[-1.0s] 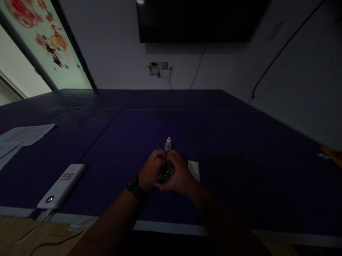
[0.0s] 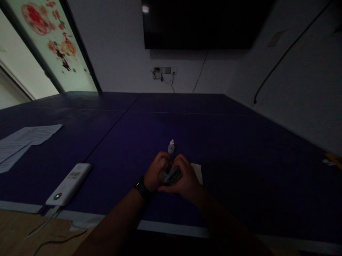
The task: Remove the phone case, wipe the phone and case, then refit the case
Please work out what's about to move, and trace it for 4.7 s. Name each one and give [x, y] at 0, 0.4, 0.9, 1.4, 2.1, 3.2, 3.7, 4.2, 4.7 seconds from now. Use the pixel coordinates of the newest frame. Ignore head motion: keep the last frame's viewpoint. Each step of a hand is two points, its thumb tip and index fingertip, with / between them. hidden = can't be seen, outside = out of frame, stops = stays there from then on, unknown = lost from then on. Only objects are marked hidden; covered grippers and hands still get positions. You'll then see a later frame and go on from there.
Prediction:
blue-gray smartphone: [174, 176] [183, 163] [178, 170] [171, 172] [162, 178] [145, 174] [155, 175] [155, 177] [152, 175]
white phone case with gold edge: [168, 176] [160, 172] [165, 176] [175, 178] stops
left hand: [168, 166]/[164, 170] [159, 155]/[155, 159] [162, 155]/[165, 153] [161, 152]/[174, 155] [157, 161]/[171, 168] [155, 163]/[153, 158] [164, 166]/[158, 161] [165, 166]/[155, 160] [155, 195]/[157, 176]
right hand: [157, 190]/[173, 173] [174, 166]/[189, 156] [170, 154]/[178, 153] [163, 153]/[169, 153] unknown

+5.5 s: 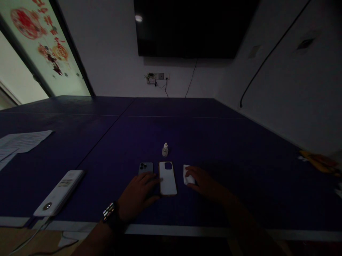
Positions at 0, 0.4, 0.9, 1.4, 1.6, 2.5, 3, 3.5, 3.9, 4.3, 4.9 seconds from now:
white spray bottle cap: [166, 146] [166, 146] [166, 145] [166, 145] [166, 145] [193, 157] [191, 158] [192, 157] [192, 158] [179, 138] [168, 137]
left hand: [157, 198]/[162, 180] [162, 198]/[167, 188] [165, 157]/[165, 153] [165, 154]/[166, 151] [165, 153]/[166, 151] [157, 147]/[158, 148] [154, 146]/[155, 149] stops
right hand: [189, 186]/[186, 180] [187, 178]/[183, 172] [165, 146]/[163, 144] [165, 146]/[163, 146] [166, 145]/[164, 145] [193, 156]/[192, 158] [190, 158]/[190, 161] [192, 156]/[192, 159] [192, 156]/[193, 160] [179, 136]/[179, 138] [167, 136]/[168, 138]

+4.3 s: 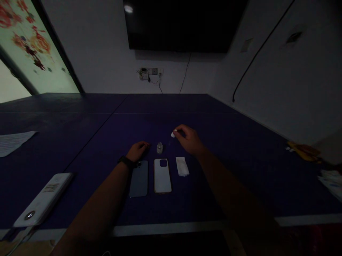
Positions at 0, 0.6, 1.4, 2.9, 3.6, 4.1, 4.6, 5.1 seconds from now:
white phone case with gold edge: [162, 176] [162, 176] [162, 176] [163, 169] [162, 171] [159, 171] [157, 168] [154, 166]
folded white tissue: [182, 166] [182, 166] [182, 166] [189, 145] [177, 143] [155, 149] [154, 154] [155, 158]
white spray bottle cap: [173, 134] [162, 134] [160, 142] stops
left hand: [148, 145]/[150, 147] [148, 145]/[151, 147] [148, 145]/[150, 147] [156, 159]/[159, 159] [155, 152]/[168, 153] [152, 151]/[166, 151] [149, 149]/[160, 145] [146, 148]/[156, 143]
right hand: [174, 132]/[174, 134] [162, 132]/[162, 135] [168, 145]/[168, 143] [195, 144]/[195, 144] [183, 146]/[179, 141] [156, 161]/[147, 157] [154, 167]/[146, 164] [157, 175]/[149, 173]

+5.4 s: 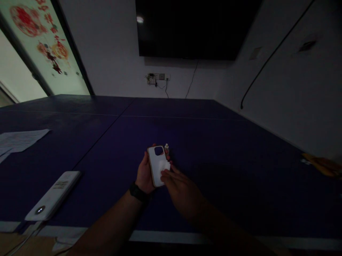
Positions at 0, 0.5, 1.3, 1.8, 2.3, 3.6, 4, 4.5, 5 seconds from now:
white phone case with gold edge: [158, 166] [159, 168] [160, 171] [165, 176] [164, 177] [164, 176] [164, 174] [161, 171] [163, 180]
folded white tissue: [165, 167] [165, 160] [163, 152] [161, 161] [161, 164] [163, 165] [158, 175] [165, 194] [172, 165]
left hand: [149, 151]/[158, 145] [150, 152]/[159, 146] [153, 153]/[163, 149] [153, 154]/[169, 155] [154, 153]/[170, 155] [158, 155]/[170, 152] [155, 153]/[166, 149] [151, 152]/[162, 147] [163, 158]/[176, 160]
right hand: [165, 183]/[158, 180] [165, 174]/[157, 171] [162, 163]/[154, 159] [162, 170]/[159, 165] [159, 171]/[158, 173] [162, 175]/[161, 178] [157, 181]/[156, 183] [164, 195]/[167, 198] [173, 176]/[175, 178]

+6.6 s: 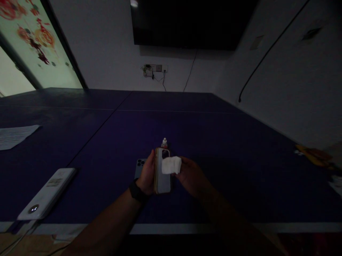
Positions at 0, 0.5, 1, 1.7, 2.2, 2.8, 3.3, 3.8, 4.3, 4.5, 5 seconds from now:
white phone case with gold edge: [162, 171] [165, 172] [165, 174] [162, 172] [163, 174] [166, 170] [169, 170] [168, 170] [164, 168] [165, 165] [166, 175]
folded white tissue: [172, 165] [182, 151] [169, 159] [165, 183] [165, 179] [171, 183] [175, 155] [168, 158] [171, 160] [165, 176] [159, 150]
left hand: [156, 150]/[170, 154] [167, 154]/[172, 157] [163, 154]/[164, 151] [162, 154]/[166, 153] [166, 156]/[169, 155] [162, 154]/[167, 156] [164, 155]/[175, 155] [161, 154]/[173, 154] [158, 153]/[169, 147] [156, 153]/[168, 148] [161, 158]/[176, 165]
right hand: [173, 162]/[170, 164] [186, 150]/[183, 150] [176, 166]/[168, 164] [175, 196]/[164, 196] [175, 189]/[163, 187] [181, 196]/[170, 193] [177, 165]/[170, 161] [171, 168]/[163, 162] [174, 174]/[166, 170] [172, 184]/[162, 179] [164, 152]/[158, 149]

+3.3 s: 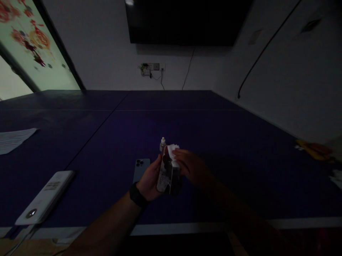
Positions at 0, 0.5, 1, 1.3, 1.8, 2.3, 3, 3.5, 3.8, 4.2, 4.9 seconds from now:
white phone case with gold edge: [168, 170] [166, 170] [163, 168] [164, 165] [165, 175] [165, 175] [163, 173] [163, 171] [161, 173] stops
folded white tissue: [174, 154] [166, 158] [169, 160] [164, 176] [157, 150] [155, 160] [156, 173] [158, 175] [161, 165] [165, 159] [163, 158]
left hand: [162, 155]/[174, 154] [159, 154]/[171, 154] [156, 153]/[167, 146] [155, 153]/[166, 147] [160, 158]/[174, 164] [161, 159]/[171, 162] [151, 156]/[167, 166] [151, 153]/[167, 159] [151, 152]/[168, 160] [154, 152]/[170, 161] [156, 154]/[171, 161]
right hand: [176, 165]/[168, 161] [169, 168]/[161, 162] [173, 174]/[165, 170] [171, 184]/[161, 180] [162, 151]/[156, 149] [162, 166]/[154, 165] [160, 179]/[157, 180] [161, 185]/[158, 185] [164, 178]/[159, 177] [170, 171]/[163, 170] [165, 159]/[162, 159]

